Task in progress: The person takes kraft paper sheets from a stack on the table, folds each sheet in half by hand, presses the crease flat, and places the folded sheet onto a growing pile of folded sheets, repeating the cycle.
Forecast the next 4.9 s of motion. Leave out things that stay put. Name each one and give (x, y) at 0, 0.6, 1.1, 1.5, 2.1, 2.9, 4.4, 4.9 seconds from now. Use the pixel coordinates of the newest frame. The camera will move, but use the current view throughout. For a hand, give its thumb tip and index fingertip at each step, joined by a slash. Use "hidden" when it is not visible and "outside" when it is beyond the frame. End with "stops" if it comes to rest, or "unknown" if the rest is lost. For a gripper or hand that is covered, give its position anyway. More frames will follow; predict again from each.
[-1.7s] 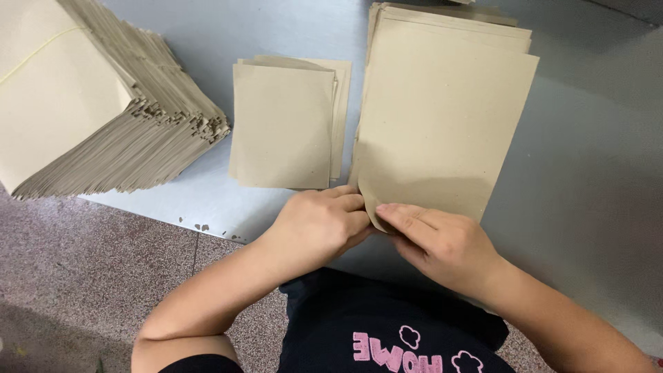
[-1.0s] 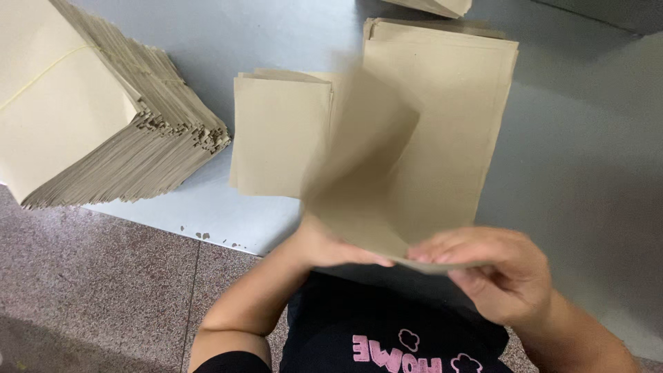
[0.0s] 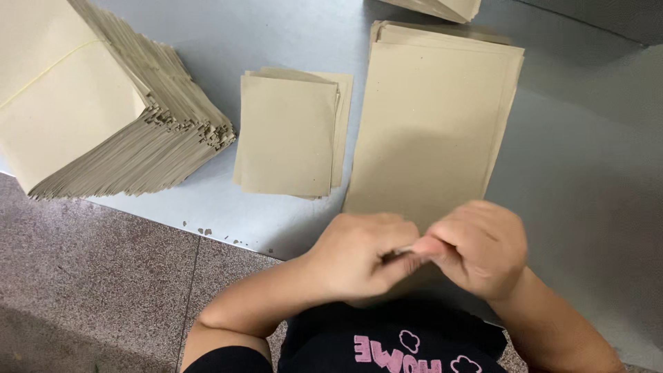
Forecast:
kraft paper sheet: (404, 257) (274, 130) (281, 143) (281, 143) (281, 143) (281, 143) (281, 143) hidden
kraft paper sheet: (433, 137) (433, 137) (433, 137) (433, 137) (429, 140) (443, 194) (439, 243) (297, 155)
left hand: (424, 256)/(414, 253) (239, 162)/(232, 181) (352, 237)/(367, 214) (351, 241)/(372, 213) (365, 225)/(362, 219) (405, 219)/(408, 190) (377, 257)/(367, 262) (284, 187)/(256, 150)
right hand: (415, 230)/(437, 224) (392, 247)/(399, 208) (389, 244)/(387, 211) (392, 239)/(389, 214) (388, 233)/(386, 217) (497, 199)/(524, 153) (500, 185)/(510, 192) (382, 257)/(382, 228)

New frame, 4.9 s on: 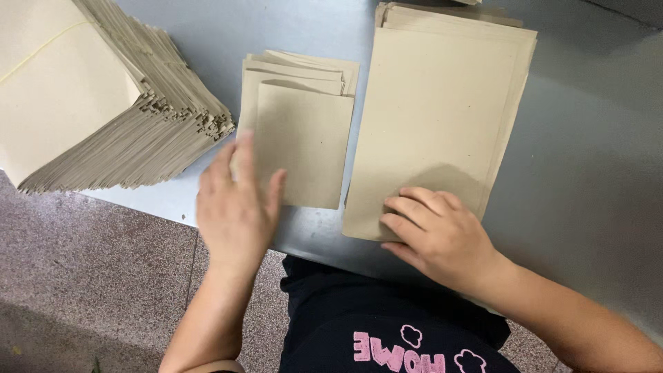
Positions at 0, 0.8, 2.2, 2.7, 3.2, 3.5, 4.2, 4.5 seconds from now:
kraft paper sheet: (432, 137) (435, 133) (419, 132) (432, 180) (411, 185) (409, 201) (398, 188) (367, 177)
kraft paper sheet: hidden hidden hidden hidden hidden hidden (473, 161) (500, 141)
left hand: (286, 178)/(256, 141) (368, 233)/(373, 193) (387, 222)/(361, 125) (413, 198)/(415, 168) (370, 158)/(376, 137) (372, 150)/(389, 135) (370, 172)/(368, 148) (330, 153)/(323, 140)
right hand: (387, 249)/(386, 219) (396, 249)/(396, 221) (427, 235)/(423, 229) (484, 178)/(476, 154) (475, 202)/(449, 182) (469, 195)/(438, 188) (465, 175)/(476, 182) (525, 148)/(533, 170)

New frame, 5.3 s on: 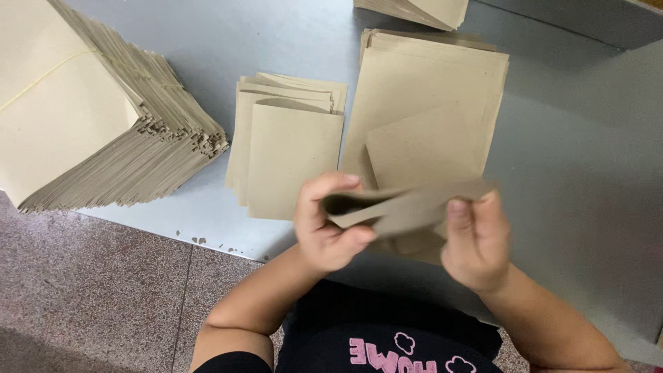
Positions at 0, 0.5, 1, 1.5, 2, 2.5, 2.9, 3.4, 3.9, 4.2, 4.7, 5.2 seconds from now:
kraft paper sheet: (404, 209) (396, 257) (283, 144) (291, 164) (291, 164) (291, 164) (291, 164) (291, 164) (291, 164) (291, 164) hidden hidden
kraft paper sheet: (420, 155) (420, 155) (420, 155) (425, 164) (442, 157) (400, 141) (386, 166) (429, 200) (412, 262) (407, 251) (279, 151) (278, 152)
kraft paper sheet: (420, 104) (420, 104) (420, 104) (420, 104) (420, 104) (401, 143) (391, 171) (431, 201) (415, 233) (405, 254) (279, 151) hidden
left hand: (378, 223)/(352, 189) (412, 268)/(400, 259) (246, 185)/(252, 184) (357, 250)/(365, 227) (349, 246)/(359, 228) (358, 239)/(368, 233) (374, 249)/(363, 173) (408, 214)/(412, 172) (417, 268)/(402, 266) (345, 258)/(338, 258) (289, 192)/(267, 158) (361, 235)/(361, 224)
right hand: (453, 203)/(445, 191) (406, 244)/(418, 230) (437, 211)/(453, 166) (400, 234)/(410, 177) (497, 158)/(520, 140) (406, 248)/(404, 239) (438, 250)/(439, 242) (457, 196)/(459, 175) (410, 255)/(432, 242) (457, 200)/(465, 203) (395, 254)/(396, 215) (392, 256)/(394, 227)

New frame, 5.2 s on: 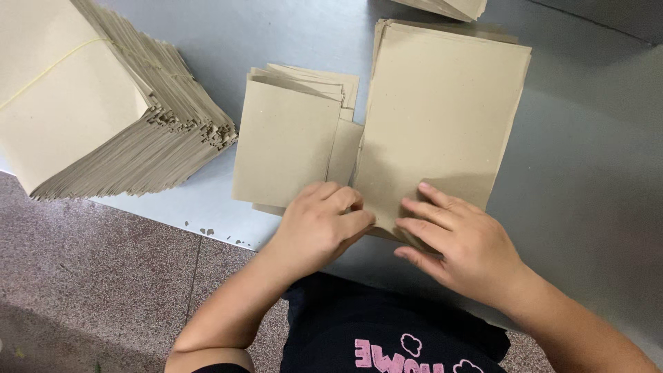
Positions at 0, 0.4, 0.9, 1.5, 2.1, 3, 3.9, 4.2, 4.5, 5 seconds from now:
kraft paper sheet: (442, 135) (441, 131) (442, 212) (447, 206) (441, 249) (314, 158) stops
small pile of folded kraft sheets: (297, 139) (297, 139) (297, 139) (297, 139) (297, 139) (315, 141) stops
left hand: (369, 232)/(369, 221) (388, 226)/(371, 191) (399, 204)/(332, 105) (409, 225)/(392, 185) (413, 263)/(375, 266) (305, 169)/(261, 118) (362, 239)/(378, 209) (354, 233)/(373, 214) (354, 230)/(372, 211) (369, 214)/(383, 197)
right hand: (400, 254)/(403, 225) (416, 231)/(412, 222) (504, 210)/(523, 181) (478, 202)/(473, 189) (446, 210)/(461, 210) (403, 250)/(403, 212) (409, 235)/(405, 210) (407, 234)/(404, 211) (408, 236)/(404, 212) (403, 238)/(404, 204)

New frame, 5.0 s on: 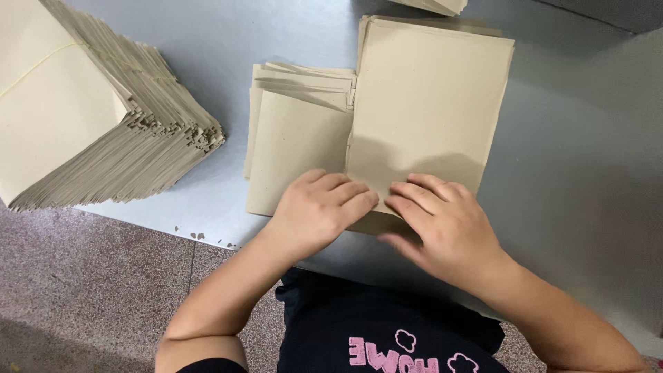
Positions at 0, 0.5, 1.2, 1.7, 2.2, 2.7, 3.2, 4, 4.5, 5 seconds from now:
kraft paper sheet: (427, 126) (454, 216) (429, 221) (365, 180) (296, 155) stops
kraft paper sheet: hidden (428, 126) (428, 126) (428, 126) (428, 126) (428, 126) (428, 131) (435, 206) (410, 229) (393, 211)
left hand: (360, 211)/(373, 194) (413, 241)/(426, 204) (404, 229)/(411, 216) (276, 195)/(292, 213) (327, 222)/(327, 187) (349, 237)/(368, 214) (353, 228)/(350, 219) (404, 212)/(415, 195) (382, 214)/(381, 211) (316, 218)/(311, 225)
right hand: (395, 234)/(394, 200) (490, 204)/(514, 151) (439, 232)/(451, 206) (462, 192)/(478, 176) (389, 235)/(391, 212) (391, 228)/(389, 210) (386, 236)/(389, 213) (476, 201)/(486, 160) (456, 200)/(493, 166) (451, 191)/(458, 186)

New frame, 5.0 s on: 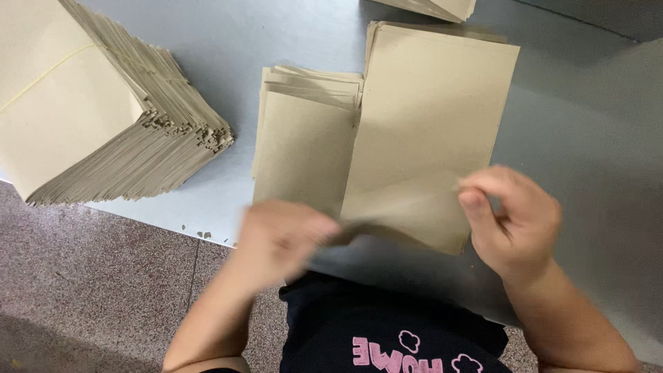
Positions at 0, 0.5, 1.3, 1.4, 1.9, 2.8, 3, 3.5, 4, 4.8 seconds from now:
kraft paper sheet: (399, 212) (305, 156) (295, 159) stops
kraft paper sheet: (431, 135) (431, 135) (431, 135) (435, 134) (434, 133) (400, 182) (412, 200) (429, 208) (421, 203) (456, 244)
left hand: (322, 219)/(317, 226) (289, 186)/(260, 155) (363, 236)/(363, 214) (360, 238)/(365, 215) (361, 228)/(359, 214) (388, 183)/(369, 143) (408, 211)/(352, 159) (386, 208)/(380, 201) (380, 175)/(383, 162) (389, 253)/(368, 246)
right hand: (455, 195)/(463, 189) (391, 240)/(390, 213) (390, 243)/(393, 226) (390, 242)/(393, 226) (392, 238)/(392, 221) (462, 193)/(474, 152) (458, 207)/(468, 152) (480, 203)/(470, 185) (507, 201)/(479, 174) (501, 154)/(500, 170)

